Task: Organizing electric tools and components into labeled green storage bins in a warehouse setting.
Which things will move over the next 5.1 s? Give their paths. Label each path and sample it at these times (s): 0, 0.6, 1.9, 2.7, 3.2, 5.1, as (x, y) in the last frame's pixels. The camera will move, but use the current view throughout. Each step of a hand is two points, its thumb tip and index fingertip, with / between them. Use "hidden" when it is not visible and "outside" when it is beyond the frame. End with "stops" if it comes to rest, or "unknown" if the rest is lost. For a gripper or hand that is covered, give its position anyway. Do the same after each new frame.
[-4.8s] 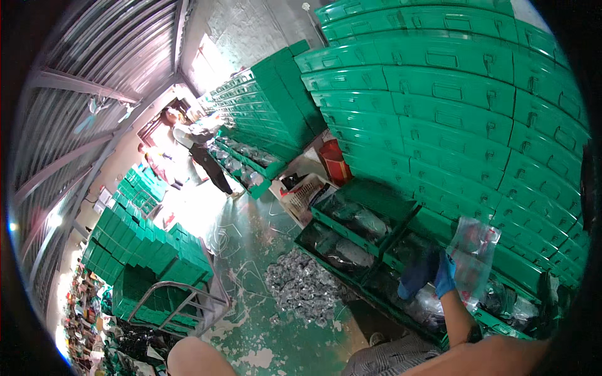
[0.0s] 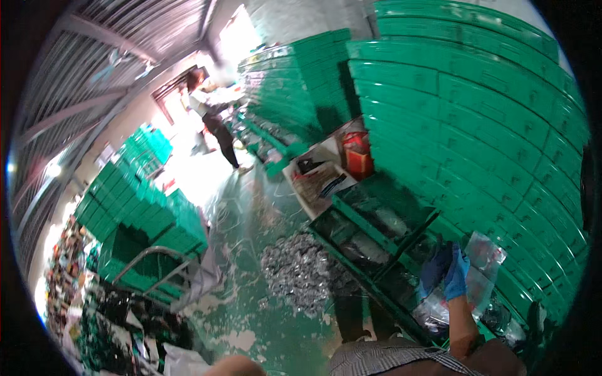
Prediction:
clear plastic bag: hidden hidden hidden hidden (463, 281) (531, 297)
right hand: (456, 247)/(451, 248) (385, 278)/(374, 276) (369, 332)/(375, 322) (426, 349)/(426, 339) (500, 319)/(505, 310) unknown

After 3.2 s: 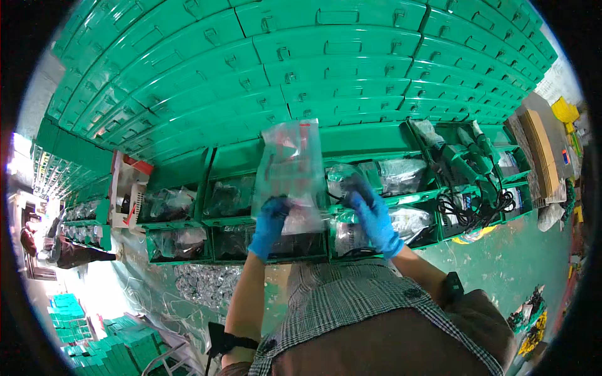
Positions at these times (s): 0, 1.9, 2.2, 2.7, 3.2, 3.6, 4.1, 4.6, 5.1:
green corded power tool with bubble-wrapped head: (483, 144) (483, 144) (487, 148) (524, 160) (544, 189) (546, 190) (552, 176) (547, 167) (536, 178)
clear plastic bag: (285, 183) (401, 144) (454, 186) (457, 141) (526, 134) (561, 174) (566, 179) (555, 174) (538, 187)
left hand: (289, 210)/(288, 200) (376, 154)/(360, 131) (425, 216)/(414, 189) (432, 167)/(426, 140) (507, 154)/(513, 123) (541, 189)/(551, 162) (546, 188)/(556, 183) (534, 180)/(532, 174) (522, 201)/(521, 193)
right hand: (351, 198)/(352, 180) (518, 182)/(512, 176) (479, 153)/(480, 156) (527, 188)/(521, 182) (543, 230)/(543, 211) (537, 224)/(546, 206) (542, 199)/(544, 187) (544, 202)/(540, 192) (539, 228)/(529, 229)

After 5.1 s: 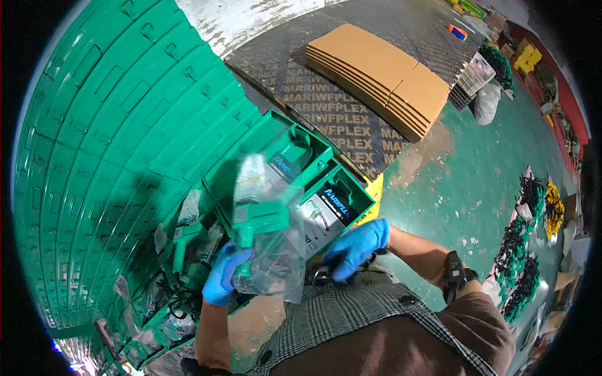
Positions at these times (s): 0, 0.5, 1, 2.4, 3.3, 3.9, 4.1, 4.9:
green corded power tool with bubble-wrapped head: (258, 216) (280, 175) (268, 174) stops
clear plastic bag: (268, 230) (280, 180) (270, 174) stops
clear plastic bag: hidden hidden hidden hidden (127, 321) (150, 307) (149, 304) (149, 325)
left hand: (250, 268)/(252, 251) (271, 207)/(257, 176) (246, 201)/(237, 174) (202, 357)/(194, 355) (132, 324)/(131, 320) (146, 312)/(140, 309) (160, 314)/(155, 308) (158, 332)/(155, 326)
right hand: (337, 278)/(325, 277) (314, 192)/(309, 184) (292, 177)/(269, 163) (282, 170)/(280, 149) (140, 293)/(126, 270) (162, 313)/(160, 307) (160, 309)/(158, 304) (155, 334)/(149, 334)

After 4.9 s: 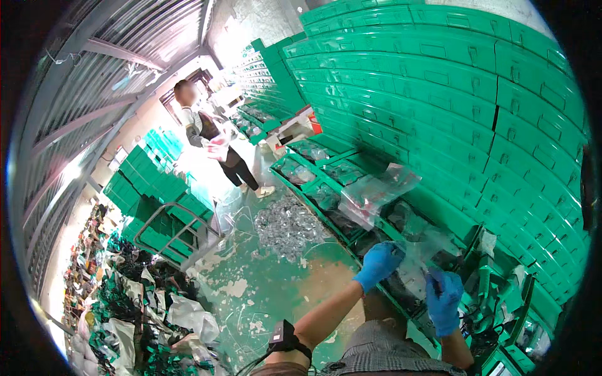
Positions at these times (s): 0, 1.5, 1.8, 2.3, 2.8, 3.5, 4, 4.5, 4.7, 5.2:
green corded power tool with bubble-wrapped head: (506, 291) (492, 293) (454, 300) (344, 352) outside outside hidden hidden hidden outside
clear plastic bag: (423, 256) (430, 206) (408, 236) (301, 312) (302, 371) hidden hidden hidden hidden hidden
left hand: (399, 257)/(401, 249) (414, 215)/(410, 186) (385, 265)/(394, 247) (329, 332)/(339, 312) outside/(319, 364) unknown
right hand: (432, 280)/(434, 274) outside/(482, 338) (445, 365)/(462, 327) outside/(381, 371) outside outside unknown

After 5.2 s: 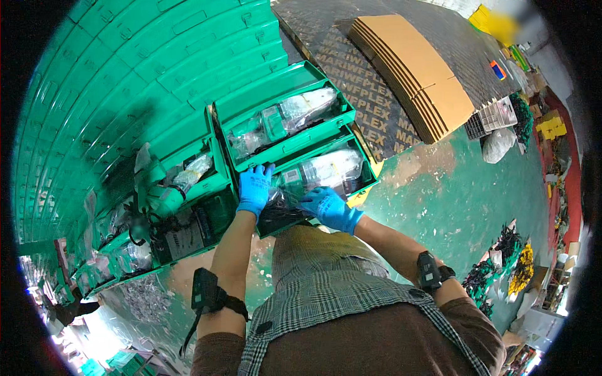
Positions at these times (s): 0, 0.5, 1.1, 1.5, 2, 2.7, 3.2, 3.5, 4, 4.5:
green corded power tool with bubble-wrapped head: (306, 179) (301, 186) (292, 190) (276, 196) (276, 196) (276, 196) (276, 196) hidden hidden hidden
clear plastic bag: (310, 179) (307, 185) (296, 191) (273, 199) (273, 199) (273, 199) (273, 199) hidden hidden hidden
clear plastic bag: hidden hidden hidden hidden hidden (94, 239) (109, 245) (105, 243) (109, 241) (107, 238)
left hand: (267, 181)/(272, 164) (282, 212)/(278, 204) (278, 207)/(276, 199) (184, 265)/(177, 258) (103, 258)/(96, 259) (91, 242)/(92, 237) (114, 249)/(108, 243) (114, 253)/(107, 245) (111, 253)/(106, 249) (113, 245)/(113, 239)
right hand: (312, 211)/(302, 206) (309, 201)/(306, 190) (307, 210)/(303, 201) (321, 162)/(318, 151) (206, 143)/(216, 118) (98, 241)/(101, 217) (112, 243)/(112, 241) (111, 242)/(112, 237) (119, 225)/(120, 220) (110, 216)/(111, 212)

